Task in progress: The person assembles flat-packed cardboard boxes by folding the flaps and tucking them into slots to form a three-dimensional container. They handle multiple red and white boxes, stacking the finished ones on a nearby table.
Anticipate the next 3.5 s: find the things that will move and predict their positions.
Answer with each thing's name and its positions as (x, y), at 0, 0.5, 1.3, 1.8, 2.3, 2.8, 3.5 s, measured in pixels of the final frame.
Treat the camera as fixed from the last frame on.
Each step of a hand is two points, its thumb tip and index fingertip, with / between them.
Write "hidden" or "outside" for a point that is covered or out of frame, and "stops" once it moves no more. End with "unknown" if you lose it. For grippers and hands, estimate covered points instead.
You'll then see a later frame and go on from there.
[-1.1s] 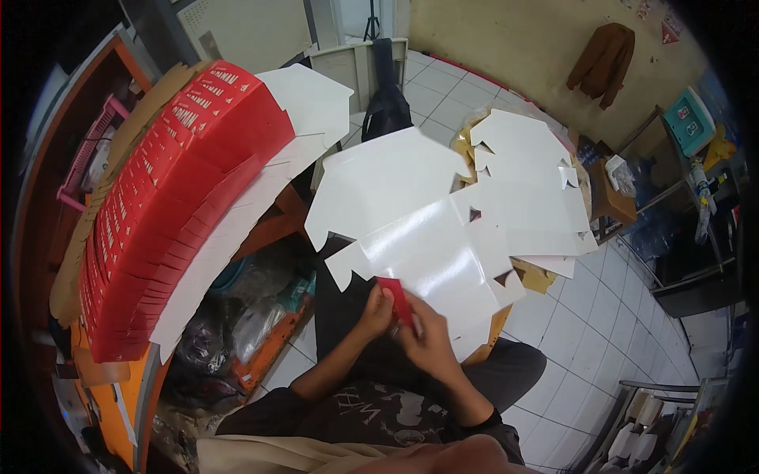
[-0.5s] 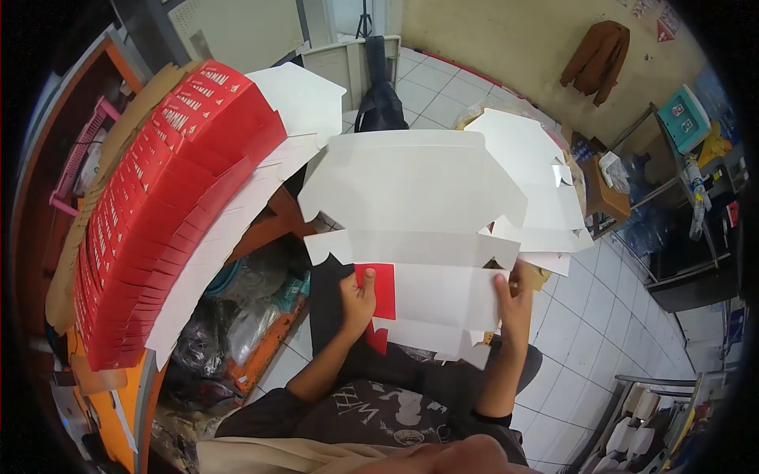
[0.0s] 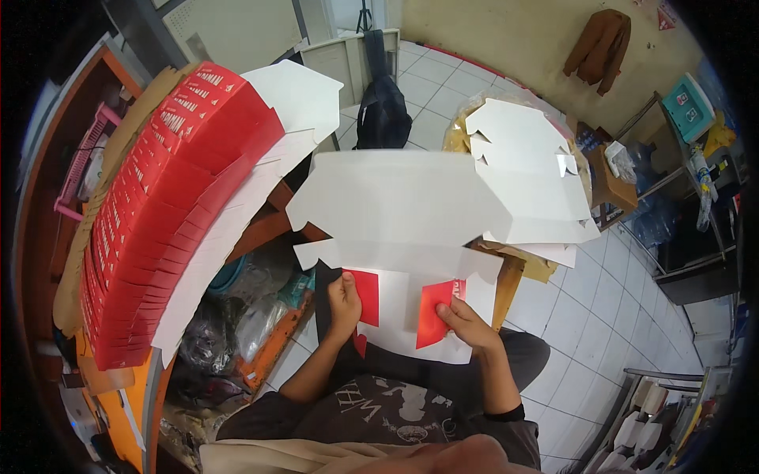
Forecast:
red and white cardboard box: (403, 251) (410, 256) (396, 267) (403, 266) (413, 273) (379, 267) (359, 292)
left hand: (348, 271)/(352, 295) (409, 299)/(396, 275) (382, 254)/(397, 244) (393, 262)/(412, 271) (334, 237)/(381, 242) (389, 279)/(390, 269) (370, 325)/(373, 314)
right hand: (437, 305)/(429, 299) (429, 295)/(424, 286) (436, 333)/(424, 314) (411, 330)/(411, 294) (435, 319)/(432, 315) (411, 311)/(407, 309) (383, 311)/(382, 281)

